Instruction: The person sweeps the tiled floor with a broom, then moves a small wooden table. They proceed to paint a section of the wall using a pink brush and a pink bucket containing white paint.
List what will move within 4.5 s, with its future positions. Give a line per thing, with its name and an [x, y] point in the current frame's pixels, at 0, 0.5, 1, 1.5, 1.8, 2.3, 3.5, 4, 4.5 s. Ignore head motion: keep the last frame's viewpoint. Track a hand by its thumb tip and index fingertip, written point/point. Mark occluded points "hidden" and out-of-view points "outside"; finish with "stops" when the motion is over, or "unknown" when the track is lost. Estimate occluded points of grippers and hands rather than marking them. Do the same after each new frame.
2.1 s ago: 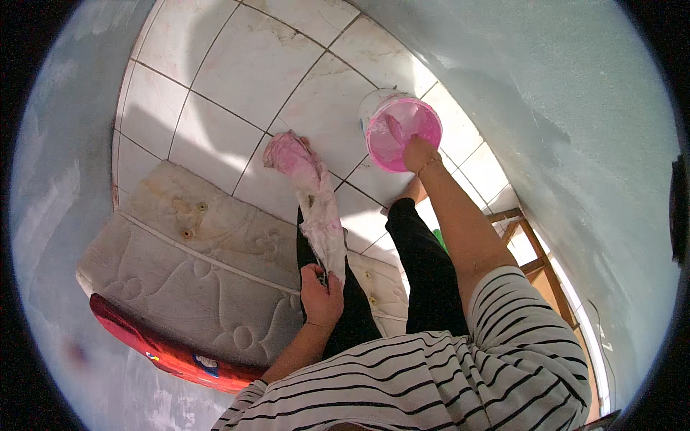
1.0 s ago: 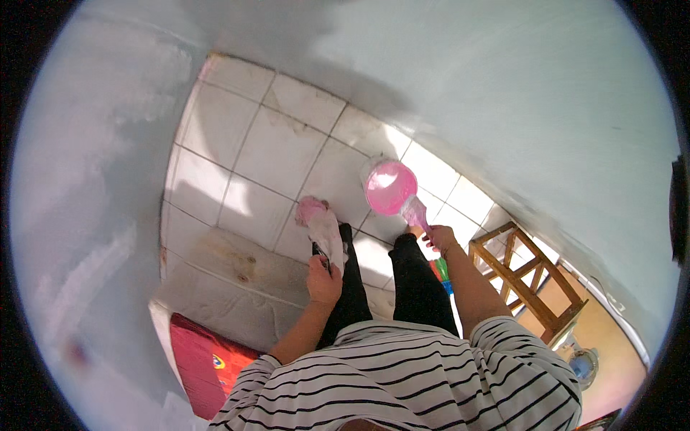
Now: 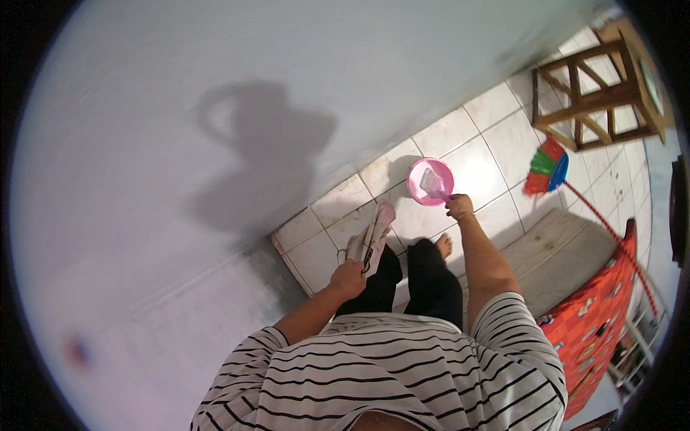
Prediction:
pink paintbrush: [436, 187] [422, 189] [427, 196] [431, 197] [426, 196] [434, 198] [473, 163] [474, 170] [469, 170]
paint-stained white rag: [371, 239] [389, 210] stops
pink paint bucket: [430, 181] [430, 181] [430, 181] [430, 181] [430, 181] [430, 181] [457, 160] stops
left hand: [363, 277]/[361, 271] [346, 281]/[341, 266] [350, 267]/[350, 255] [348, 267]/[348, 258] [353, 248]/[351, 241] [381, 178]/[394, 189] [422, 142]/[437, 152] [429, 149]/[433, 154] [386, 250]/[402, 252]
right hand: [444, 202]/[446, 200] [431, 200]/[432, 203] [434, 209]/[436, 215] [436, 210]/[436, 216] [433, 208]/[434, 215] [444, 211]/[448, 210] [491, 165]/[488, 163] [499, 168]/[492, 171] [486, 166]/[483, 169]

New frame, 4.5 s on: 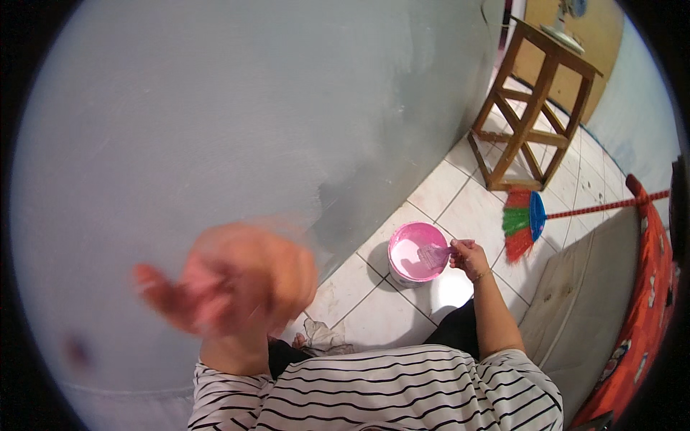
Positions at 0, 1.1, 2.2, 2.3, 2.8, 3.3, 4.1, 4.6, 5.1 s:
pink paintbrush: [437, 256] [441, 251] [433, 263] [432, 261] [435, 256] [456, 146] [428, 134] [440, 89] [431, 147]
left hand: [178, 275]/[267, 326] [271, 274]/[306, 298] [306, 288]/[312, 303] [305, 289]/[312, 302] [305, 292]/[313, 304] [307, 292]/[314, 304] [310, 299]/[315, 310] [353, 311]/[334, 310] [376, 314]/[343, 292]
right hand: [457, 241]/[455, 248] [462, 245]/[458, 242] [447, 272]/[441, 266] [445, 275]/[439, 270] [449, 252]/[445, 251] [473, 146]/[470, 148] [452, 143]/[449, 144] [460, 92]/[456, 95] [453, 152]/[452, 153]

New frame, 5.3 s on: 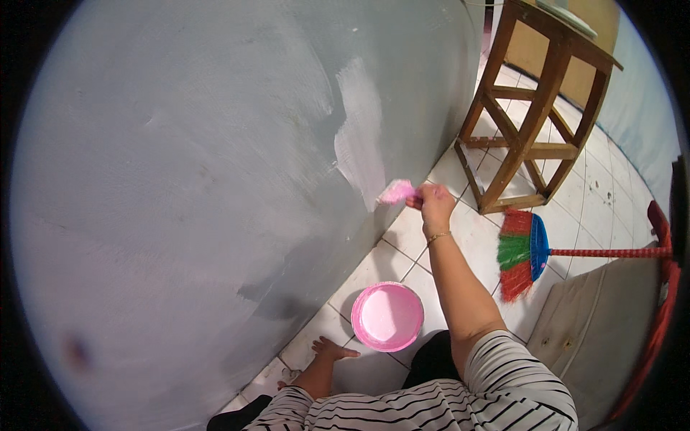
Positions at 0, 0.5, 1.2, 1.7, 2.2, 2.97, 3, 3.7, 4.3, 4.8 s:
pink paintbrush: [401, 192] [366, 5] outside [398, 119] hidden [348, 70] [330, 30] [332, 110] [213, 27] hidden
left hand: [358, 355]/[320, 337] [348, 363]/[325, 346] [252, 381]/[247, 379] [263, 374]/[255, 375] [262, 376]/[255, 379] [265, 379]/[254, 374] stops
right hand: [424, 182]/[423, 184] [450, 39]/[438, 37] outside [441, 116]/[438, 120] unknown

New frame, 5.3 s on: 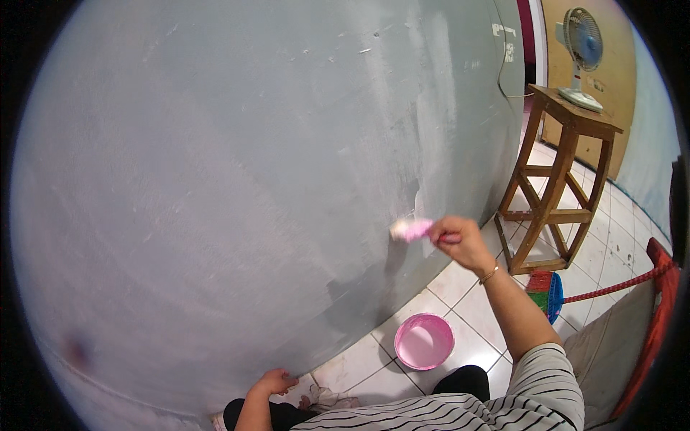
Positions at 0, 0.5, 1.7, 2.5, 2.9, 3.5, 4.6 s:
pink paintbrush: [415, 230] [451, 20] [430, 147] [429, 250] [430, 212] [421, 194] [412, 126]
right hand: [437, 238]/[437, 235] [473, 41]/[472, 38] [460, 165]/[462, 166] [440, 246]/[442, 248] [446, 219]/[446, 223] [446, 200]/[446, 200] [443, 159]/[445, 159]

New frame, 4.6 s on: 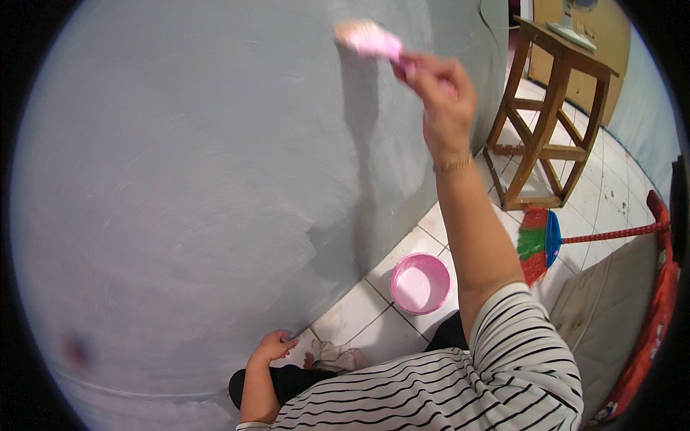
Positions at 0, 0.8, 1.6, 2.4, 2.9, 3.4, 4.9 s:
pink paintbrush: [377, 43] outside outside [348, 12] [360, 24] [376, 198] [386, 168]
right hand: [418, 78]/[421, 77] outside outside outside [419, 42]/[418, 43] [388, 188]/[390, 193] [406, 170]/[405, 168]

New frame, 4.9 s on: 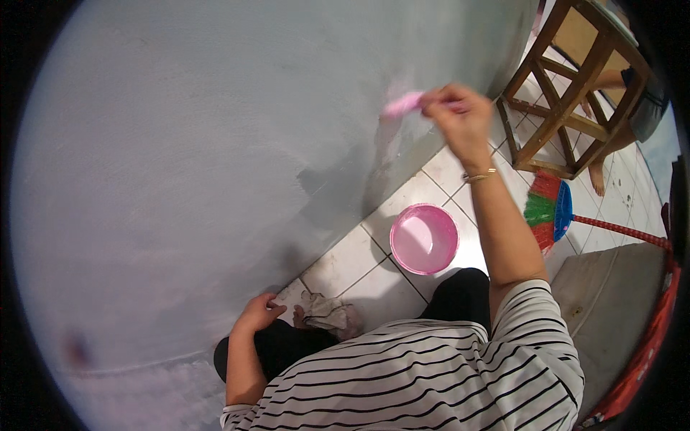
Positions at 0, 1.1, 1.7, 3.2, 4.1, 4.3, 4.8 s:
pink paintbrush: [408, 103] [423, 123] [426, 9] [386, 180] [396, 231] [441, 225] [426, 244]
right hand: [433, 109]/[432, 106] [447, 141]/[450, 147] [482, 39]/[485, 44] [416, 185]/[414, 183] [457, 232]/[444, 229] [469, 232]/[471, 230] [428, 248]/[425, 242]

